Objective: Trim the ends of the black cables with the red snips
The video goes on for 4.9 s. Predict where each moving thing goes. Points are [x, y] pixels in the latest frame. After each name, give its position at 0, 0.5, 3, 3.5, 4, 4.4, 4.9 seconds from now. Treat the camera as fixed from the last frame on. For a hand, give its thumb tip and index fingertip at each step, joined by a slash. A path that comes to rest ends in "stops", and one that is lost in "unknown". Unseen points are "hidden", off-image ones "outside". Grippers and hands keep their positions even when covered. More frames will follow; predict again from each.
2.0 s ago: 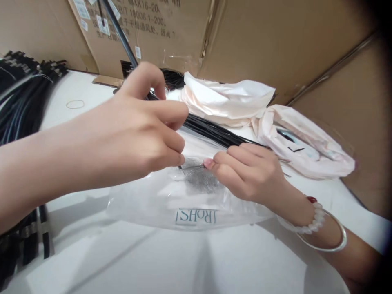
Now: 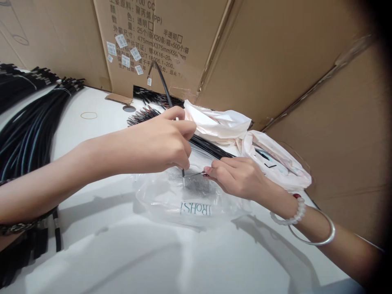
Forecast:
single black cable: [167, 91] [168, 90] hidden [127, 99] [126, 99] stops
red snips: [205, 172] [206, 172] [201, 169] [201, 169] [201, 167] stops

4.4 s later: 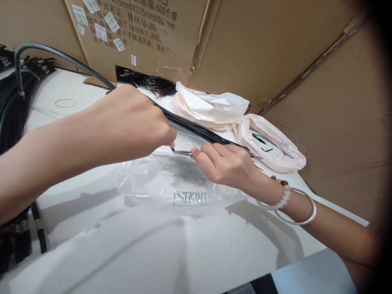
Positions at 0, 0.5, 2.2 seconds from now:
single black cable: [91, 72] [88, 73] [101, 66]
red snips: [192, 154] [192, 153] [212, 158]
left hand: [147, 125]/[145, 132] [166, 134]/[145, 141] [148, 130]/[151, 143]
right hand: [194, 152]/[209, 163] [196, 152]/[210, 162] [214, 159]/[220, 161]

